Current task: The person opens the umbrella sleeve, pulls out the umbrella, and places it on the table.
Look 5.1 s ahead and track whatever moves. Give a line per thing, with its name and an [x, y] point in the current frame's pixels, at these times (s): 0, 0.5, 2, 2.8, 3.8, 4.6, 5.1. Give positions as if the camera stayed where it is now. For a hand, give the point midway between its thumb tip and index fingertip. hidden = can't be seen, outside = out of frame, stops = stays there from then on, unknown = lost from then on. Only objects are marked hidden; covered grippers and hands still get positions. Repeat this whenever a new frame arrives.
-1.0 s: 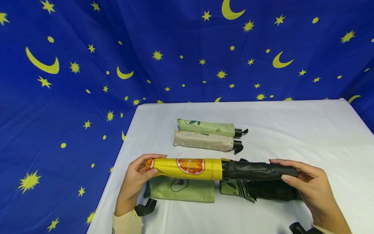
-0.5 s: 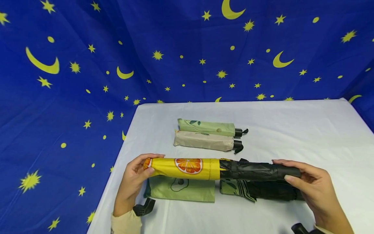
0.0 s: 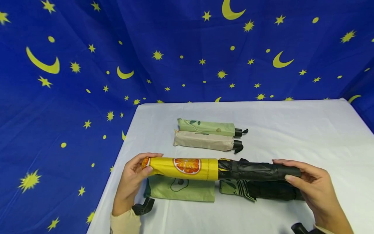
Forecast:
yellow orange-print umbrella sleeve: [181, 168] [179, 166] [181, 148] [184, 153] stops
black folded umbrella with yellow tip: [250, 170] [254, 169] [258, 154] [238, 152] stops
beige umbrella sleeve: [204, 141] [204, 141] [204, 141] [204, 141] [203, 138] [208, 130] [206, 144]
black folded umbrella with pink tip: [237, 146] [237, 146] [237, 146] [237, 146] [237, 142] [252, 129] [256, 144]
left hand: [152, 161] [150, 160] [159, 145] [169, 136] [177, 130] [176, 128] [180, 141]
right hand: [283, 169] [290, 169] [288, 155] [277, 145] [237, 141] [252, 126] [251, 143]

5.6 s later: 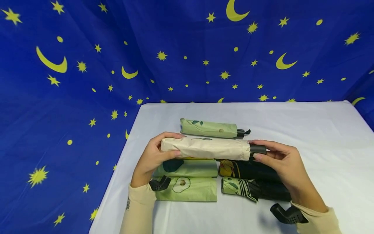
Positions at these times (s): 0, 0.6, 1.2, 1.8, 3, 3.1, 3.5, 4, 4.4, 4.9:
beige umbrella sleeve: [206, 148] [205, 149] [202, 149] [197, 148] [187, 150] stops
black folded umbrella with pink tip: [257, 151] [256, 152] [255, 153] [253, 153] [250, 154] [250, 154] [253, 154] [255, 154] [257, 154] [262, 153]
left hand: [180, 146] [179, 146] [176, 146] [171, 145] [159, 143] [158, 141] [158, 143] [156, 144] [155, 142] [157, 149]
right hand: [254, 150] [251, 152] [257, 151] [261, 151] [269, 151] [270, 151] [276, 151] [280, 151] [284, 151] [290, 151]

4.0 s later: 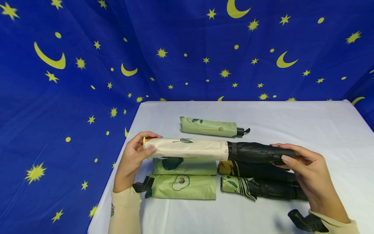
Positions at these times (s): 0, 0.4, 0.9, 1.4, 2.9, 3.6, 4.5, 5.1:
beige umbrella sleeve: [186, 149] [186, 147] [188, 146] [182, 141] [186, 135] stops
black folded umbrella with pink tip: [254, 153] [257, 152] [261, 152] [263, 151] [249, 143] stops
black folded umbrella with green striped tip: [240, 132] [240, 132] [240, 132] [240, 132] [240, 132] [241, 130] [262, 122] [258, 134]
left hand: [155, 142] [155, 140] [157, 147] [153, 139] [159, 124] [184, 122] [179, 120] [187, 134]
right hand: [280, 150] [284, 150] [289, 149] [294, 148] [281, 136] [242, 130] [258, 122] [252, 135]

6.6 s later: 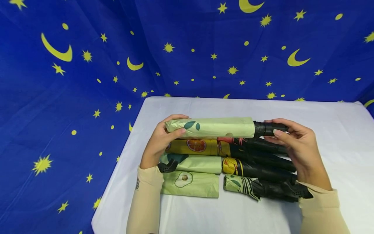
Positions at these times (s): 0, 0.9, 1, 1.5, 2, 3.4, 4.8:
light green leaf-print umbrella sleeve: [210, 127] [206, 124] [207, 123] [210, 122] [211, 122] [200, 120] [185, 116]
left hand: [184, 124] [172, 115] [171, 114] [168, 114] [170, 116] [161, 115] [151, 111]
right hand: [273, 126] [282, 122] [284, 122] [289, 121] [292, 121] [300, 120] [303, 120]

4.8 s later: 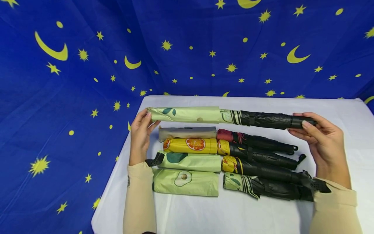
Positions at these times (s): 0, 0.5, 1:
black folded umbrella with green striped tip: [267, 120] [261, 124] [255, 127]
left hand: [149, 110] [151, 114] [160, 119]
right hand: [302, 118] [292, 122] [285, 126]

